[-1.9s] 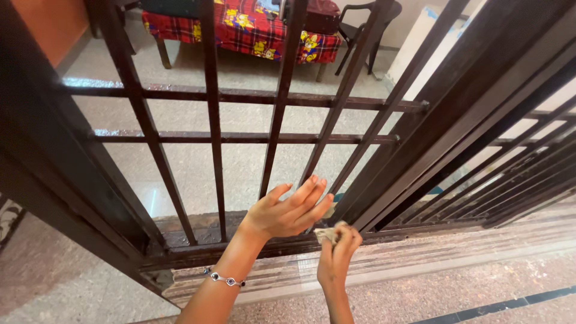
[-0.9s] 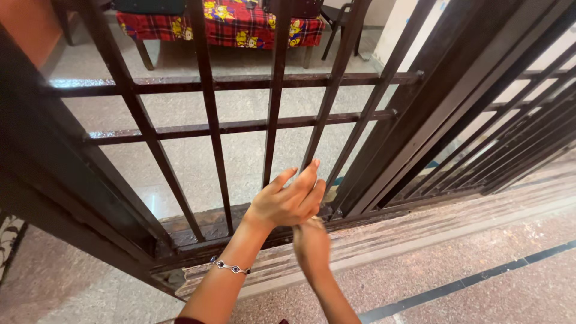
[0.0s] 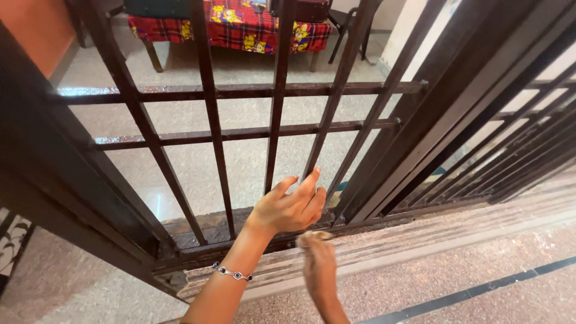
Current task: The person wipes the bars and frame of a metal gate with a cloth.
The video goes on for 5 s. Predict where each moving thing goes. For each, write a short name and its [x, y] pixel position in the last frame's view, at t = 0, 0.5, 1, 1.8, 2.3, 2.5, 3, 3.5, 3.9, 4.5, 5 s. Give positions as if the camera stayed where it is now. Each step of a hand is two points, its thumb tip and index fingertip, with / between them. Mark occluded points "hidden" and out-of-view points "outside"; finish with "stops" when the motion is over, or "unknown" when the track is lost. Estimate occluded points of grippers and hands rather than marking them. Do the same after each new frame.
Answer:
small beige cloth: [311, 238] [286, 232] [285, 226] [233, 262] [273, 179] [282, 171] [285, 167] [276, 219] [260, 234] [248, 184] [251, 173]
left hand: [319, 202]/[315, 188] [318, 195]/[312, 188] [282, 219]/[298, 201] [237, 291]/[235, 261] [278, 191]/[269, 163] [292, 178]/[275, 155] [293, 167]/[287, 162] [279, 220]/[274, 211] [255, 236]/[252, 218] [255, 178]/[242, 167] [260, 166]/[249, 160]
right hand: [307, 245]/[304, 235] [272, 243]/[269, 235] [268, 246]/[264, 241] [256, 263]/[244, 258] [325, 160]/[327, 145] [304, 159]/[316, 152] [313, 162]/[316, 156] [315, 164]/[316, 158] [316, 165]/[317, 159] [281, 177]/[319, 158] [280, 170]/[322, 153]

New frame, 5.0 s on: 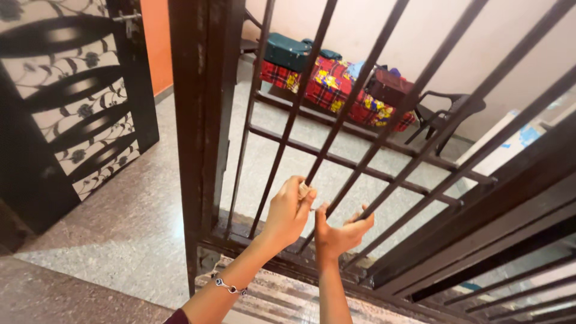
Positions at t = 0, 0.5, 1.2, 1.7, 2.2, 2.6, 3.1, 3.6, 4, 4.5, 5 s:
small beige cloth: [304, 191] [297, 203] [260, 216] [270, 180] [265, 202] [254, 231] [247, 150] [248, 141] [231, 216] [212, 248] [219, 229]
left hand: [313, 188]/[306, 181] [306, 201]/[302, 203] [270, 216]/[259, 203] [279, 178]/[273, 170] [275, 198]/[268, 197] [262, 228]/[254, 224] [256, 153]/[246, 142] [257, 142]/[250, 132] [239, 213]/[232, 207] [215, 251]/[208, 242] [217, 237]/[221, 224]
right hand: [325, 203]/[366, 204] [324, 203]/[366, 204] [324, 206]/[367, 206] [324, 206]/[368, 207] [325, 207]/[368, 208] [326, 211]/[369, 213] [327, 211]/[370, 212] [327, 212]/[371, 214] stops

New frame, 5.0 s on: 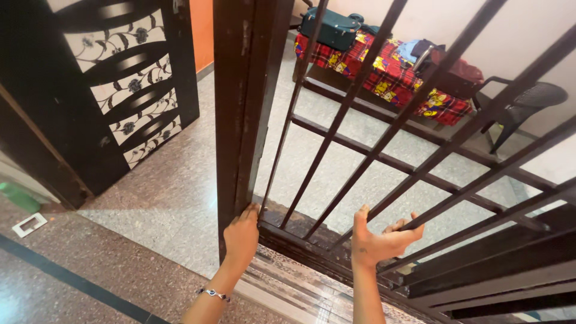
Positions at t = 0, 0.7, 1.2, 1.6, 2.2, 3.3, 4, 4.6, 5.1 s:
small beige cloth: [255, 208] [255, 209] [271, 229] [307, 239] [355, 263] [408, 299] [379, 282] outside [567, 273]
left hand: [253, 216]/[257, 204] [257, 219]/[261, 210] [268, 234]/[270, 226] [301, 250]/[306, 241] [352, 276]/[355, 260] [395, 300]/[396, 277] [520, 297]/[569, 291] [474, 286]/[525, 312] [488, 309]/[531, 322]
right hand: [365, 209]/[414, 213] [370, 208]/[421, 211] [360, 208]/[407, 205] [325, 280]/[351, 267] [350, 305]/[352, 293] [411, 301]/[417, 290] [391, 281]/[386, 275] [561, 272]/outside [535, 277]/[548, 279]

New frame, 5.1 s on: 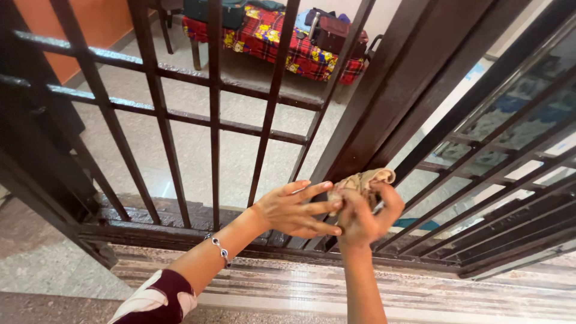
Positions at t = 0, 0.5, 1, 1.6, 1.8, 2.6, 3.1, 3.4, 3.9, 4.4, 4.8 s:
small beige cloth: [363, 185] [328, 231] [318, 248] [385, 195] [387, 190] [396, 172] [397, 173] [364, 209] [392, 178] [338, 230] [394, 236]
left hand: [327, 235]/[343, 234] [326, 225]/[344, 204] [336, 215]/[362, 205] [361, 206]/[382, 184] [361, 206]/[382, 183] [360, 208]/[382, 186] [357, 203]/[382, 183] [360, 201]/[384, 179] [363, 197]/[383, 180] [357, 203]/[377, 183] [361, 200]/[381, 186]
right hand: [344, 196]/[351, 195] [317, 234]/[315, 231] [329, 254]/[328, 244] [379, 192]/[387, 196] [385, 186]/[393, 191] [392, 172]/[400, 181] [392, 174]/[403, 182] [361, 205]/[366, 207] [389, 177]/[398, 188] [335, 229]/[341, 232] [389, 241]/[400, 252]

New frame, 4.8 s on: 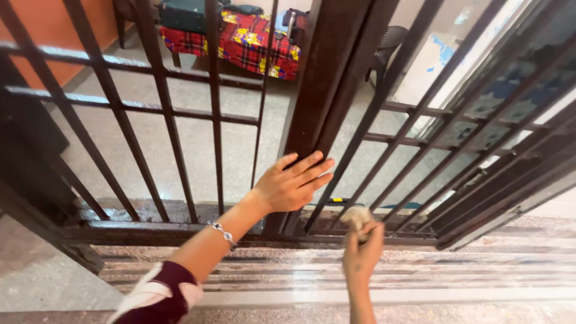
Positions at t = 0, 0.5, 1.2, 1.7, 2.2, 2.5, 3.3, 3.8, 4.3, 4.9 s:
small beige cloth: [357, 219] [363, 172] [349, 195] [365, 167] [336, 232] [420, 188] [388, 169] [386, 172] [390, 160] [368, 187]
left hand: [315, 186]/[331, 170] [332, 183]/[341, 167] [340, 180]/[348, 170] [336, 178]/[341, 168] [336, 179]/[340, 169] [335, 179]/[339, 169] [332, 179]/[338, 166] [331, 193]/[330, 175] [332, 176]/[325, 169] [327, 215]/[326, 203]
right hand: [353, 224]/[363, 233] [361, 176]/[370, 164] [346, 193]/[346, 186] [361, 166]/[358, 162] [339, 231]/[342, 216] [411, 189]/[426, 175] [400, 162]/[387, 169] [394, 162]/[388, 175] [396, 150]/[390, 156] [373, 178]/[368, 182]

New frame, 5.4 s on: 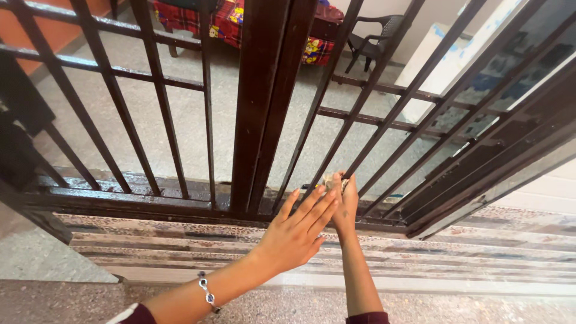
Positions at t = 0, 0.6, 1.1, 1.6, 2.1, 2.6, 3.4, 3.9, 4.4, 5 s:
small beige cloth: [334, 183] [355, 183] [329, 196] [426, 187] [377, 177] [357, 192] [353, 208] [412, 197] [387, 197] [381, 195]
left hand: [322, 240]/[334, 202] [339, 181]/[348, 161] [341, 166]/[343, 156] [340, 170]/[340, 160] [341, 170]/[342, 158] [337, 168]/[333, 163] [340, 163]/[339, 161] [367, 187]/[379, 175] [379, 184]/[385, 169] [377, 183]/[382, 171]
right hand: [337, 175]/[335, 176] [356, 171]/[353, 174] [330, 196]/[332, 196] [421, 187]/[434, 180] [385, 172]/[388, 170] [362, 182]/[359, 186] [342, 203]/[350, 202] [421, 193]/[424, 187] [386, 182]/[381, 183] [388, 179]/[384, 177]

